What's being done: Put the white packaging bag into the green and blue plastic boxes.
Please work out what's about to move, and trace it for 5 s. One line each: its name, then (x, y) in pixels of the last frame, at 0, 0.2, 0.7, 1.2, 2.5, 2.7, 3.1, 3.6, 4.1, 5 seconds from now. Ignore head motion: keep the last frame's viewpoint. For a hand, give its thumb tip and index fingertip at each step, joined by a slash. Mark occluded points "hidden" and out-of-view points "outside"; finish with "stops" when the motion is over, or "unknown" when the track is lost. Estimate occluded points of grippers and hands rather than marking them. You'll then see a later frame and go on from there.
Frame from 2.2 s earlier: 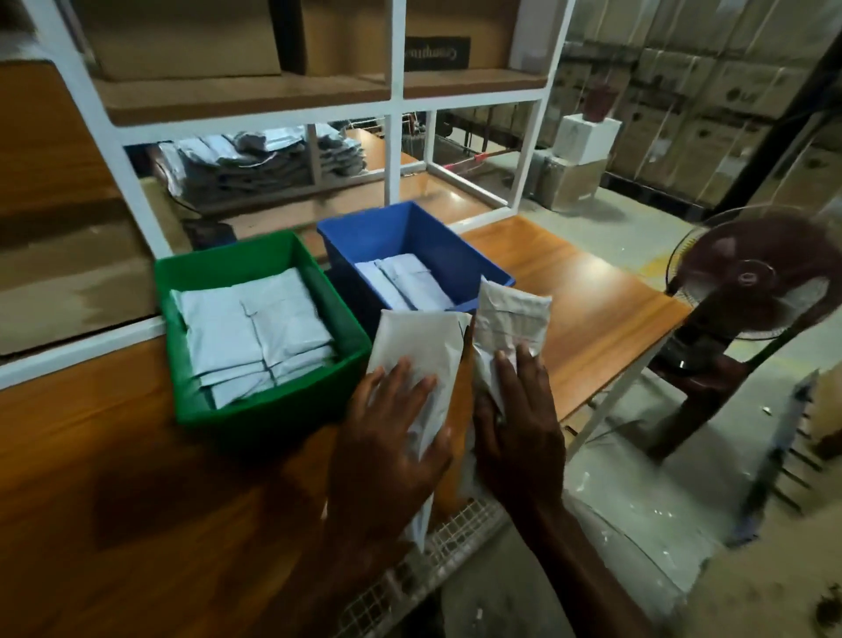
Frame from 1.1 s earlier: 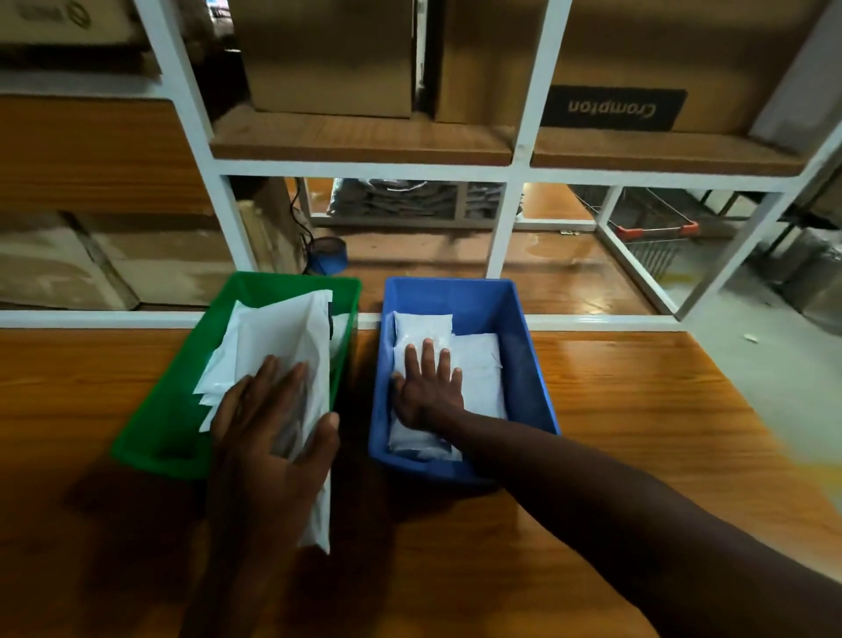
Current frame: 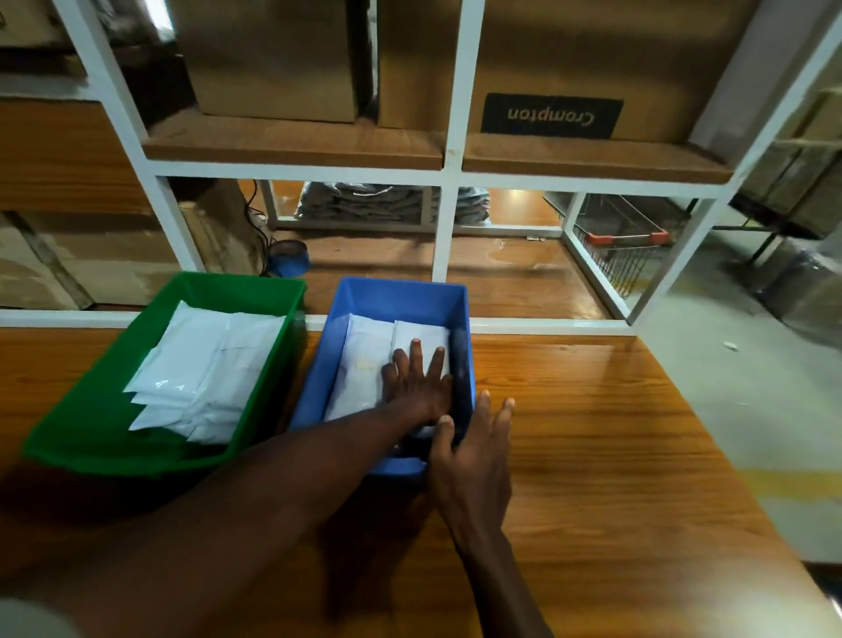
white packaging bag: hidden hidden outside outside outside outside outside outside outside (327, 577)
white packaging bag: hidden hidden outside outside outside outside outside outside outside (213, 495)
left hand: (450, 374)/(438, 347) (454, 374)/(441, 347) (293, 492)/(288, 449) outside outside outside outside outside outside (213, 508)/(247, 448)
right hand: (445, 418)/(486, 390) (446, 414)/(486, 385) (339, 482)/(351, 443) outside outside outside outside outside outside (276, 561)/(345, 527)

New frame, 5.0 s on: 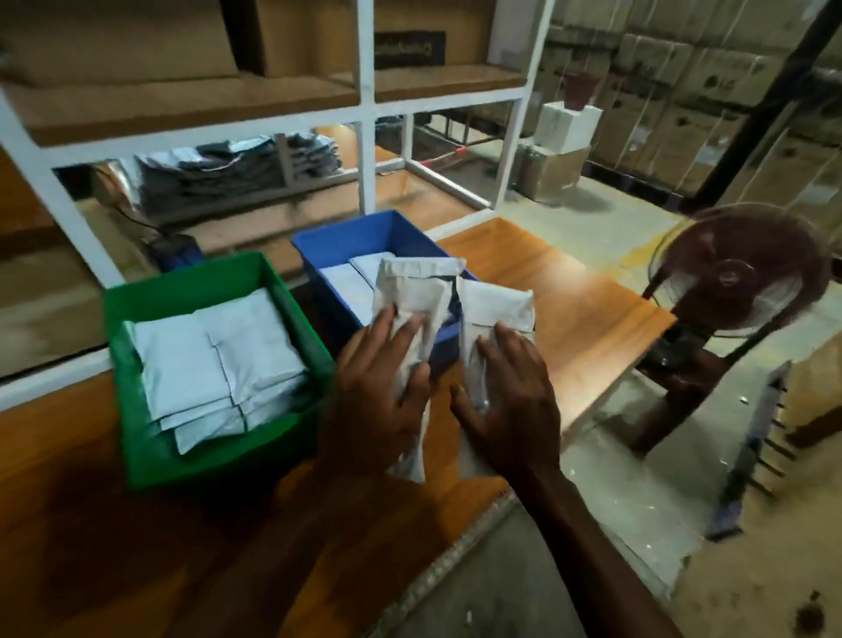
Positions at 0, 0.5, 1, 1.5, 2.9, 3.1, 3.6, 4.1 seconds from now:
white packaging bag: (495, 368) (373, 277) (356, 302) stops
white packaging bag: (410, 358) (285, 286) (295, 288) (382, 263) (393, 276) stops
left hand: (419, 362)/(414, 317) (299, 286)/(264, 253) (307, 283)/(279, 251) (392, 252)/(373, 226) (235, 628)/(182, 618) outside unknown
right hand: (458, 385)/(484, 341) (345, 286)/(348, 272) (334, 303)/(328, 283) (427, 264)/(426, 239) (284, 528)/(263, 508) outside outside outside

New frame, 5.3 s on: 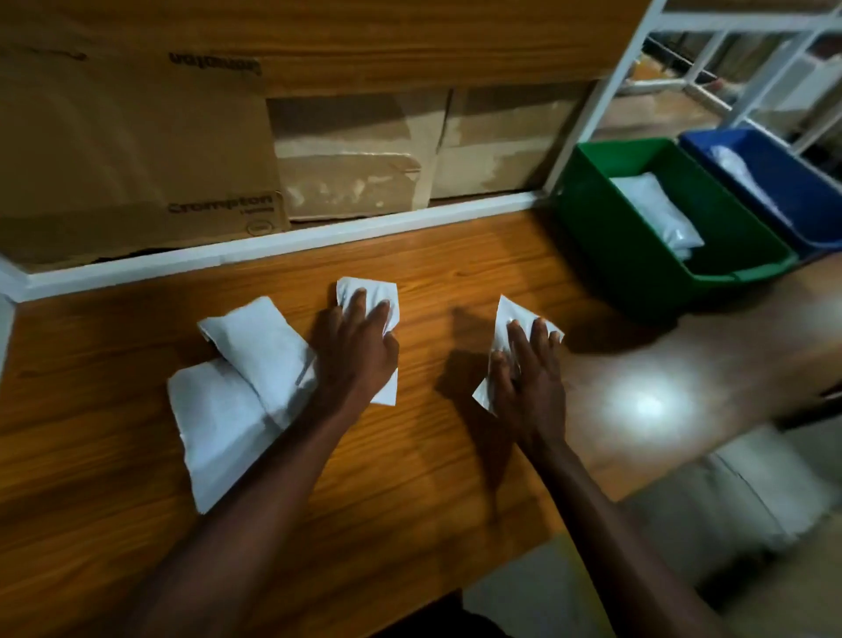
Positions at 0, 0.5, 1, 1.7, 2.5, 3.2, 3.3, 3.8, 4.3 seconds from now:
white packaging bag: (517, 355) (698, 441) outside (681, 194) (628, 202) stops
white packaging bag: (368, 339) (581, 430) (763, 367) (671, 253) (674, 202) (644, 221) (669, 216) (667, 209) (667, 209)
left hand: (390, 337)/(383, 306) (651, 438)/(644, 389) outside (762, 230)/(729, 194) (747, 184)/(722, 156) (705, 192)/(677, 170) (733, 190)/(704, 165) (737, 449)/(681, 403) (447, 543)/(397, 500)
right hand: (499, 354)/(512, 327) (696, 442)/(705, 409) outside (686, 184)/(661, 171) (770, 213)/(754, 193) (776, 226)/(756, 207) (798, 225)/(781, 207) (746, 395)/(728, 368) (490, 488)/(472, 440)

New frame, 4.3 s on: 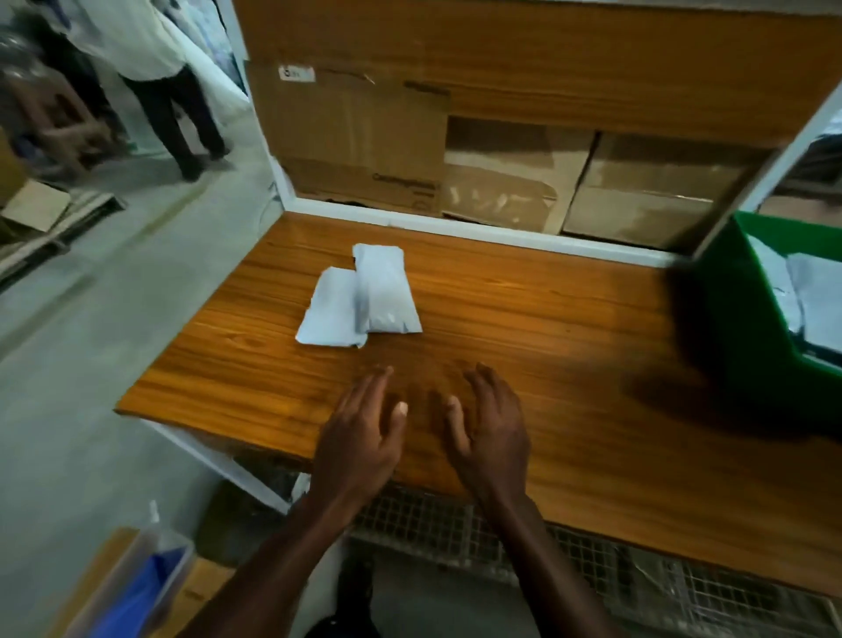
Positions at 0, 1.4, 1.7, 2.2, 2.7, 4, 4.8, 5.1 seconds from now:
white packaging bag: (385, 288) (510, 346) (659, 465) outside outside outside stops
white packaging bag: (333, 309) (388, 325) (526, 393) outside outside outside outside outside
left hand: (402, 402)/(390, 366) (409, 336)/(412, 307) (556, 416)/(568, 378) outside outside outside outside outside
right hand: (455, 397)/(469, 373) (484, 351)/(507, 321) (636, 461)/(669, 439) outside outside outside outside outside

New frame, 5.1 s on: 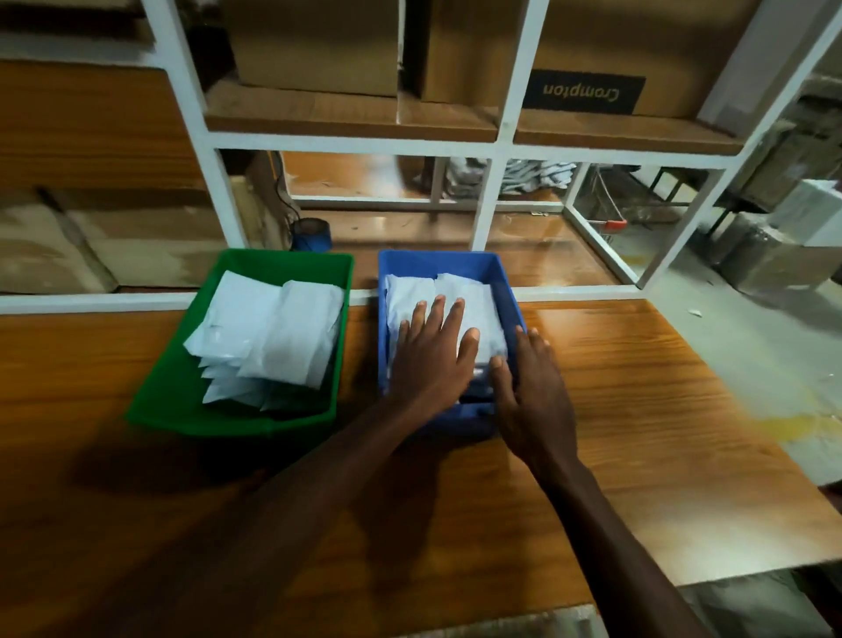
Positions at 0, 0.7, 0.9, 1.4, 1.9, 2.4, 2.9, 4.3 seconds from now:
green plastic box: (253, 342) (253, 342) (253, 342) (253, 342) (253, 342) (253, 342) (253, 342) (514, 342)
blue plastic box: (450, 339) (450, 339) (452, 340) (471, 342) (660, 342) (673, 331) (687, 326) (687, 326)
left hand: (470, 328)/(458, 297) (402, 331)/(383, 305) (405, 307)/(383, 299) (410, 302)/(420, 322) (620, 300)/(614, 304) (653, 281)/(629, 293) (565, 291)/(532, 269) (447, 313)/(453, 330)
right hand: (499, 358)/(520, 327) (473, 326)/(493, 299) (492, 310)/(512, 299) (529, 301)/(517, 327) (730, 299)/(707, 323) (749, 289)/(729, 307) (625, 265)/(607, 255) (571, 313)/(561, 326)

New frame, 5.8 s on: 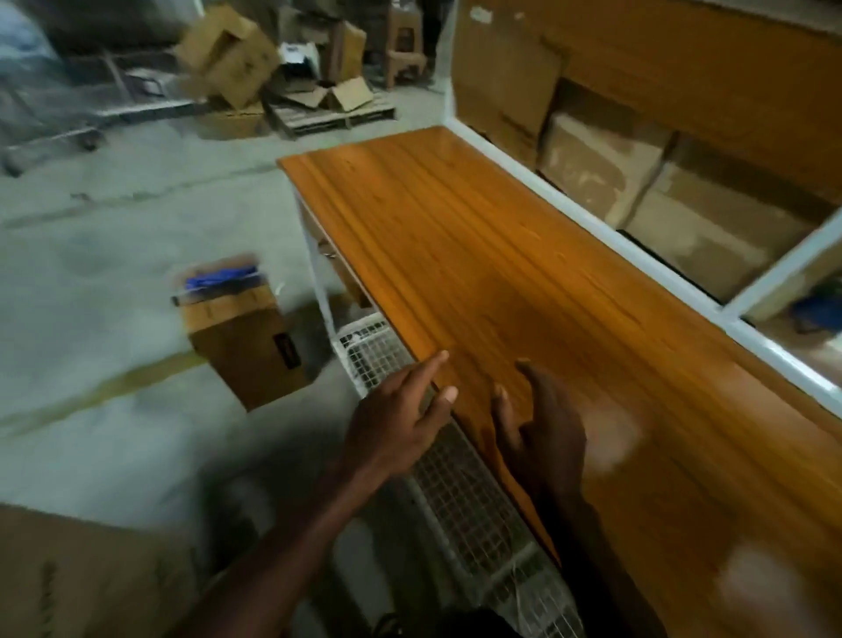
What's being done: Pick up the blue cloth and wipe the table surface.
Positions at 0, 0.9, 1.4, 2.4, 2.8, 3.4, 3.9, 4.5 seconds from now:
blue cloth: hidden (184, 229) (202, 280) (233, 128) (341, 154) (363, 151) (428, 139) (334, 203)
left hand: (451, 385)/(447, 348) (176, 239)/(166, 231) (172, 280)/(164, 276) (193, 171)/(189, 163) (278, 157)/(276, 146) (330, 157)/(326, 153) (336, 164)/(326, 157) (335, 171)/(326, 160)
right hand: (504, 391)/(522, 363) (211, 251)/(202, 246) (213, 281)/(212, 285) (247, 127)/(230, 122) (340, 173)/(334, 163) (348, 166)/(345, 153) (417, 130)/(431, 134) (329, 219)/(331, 195)

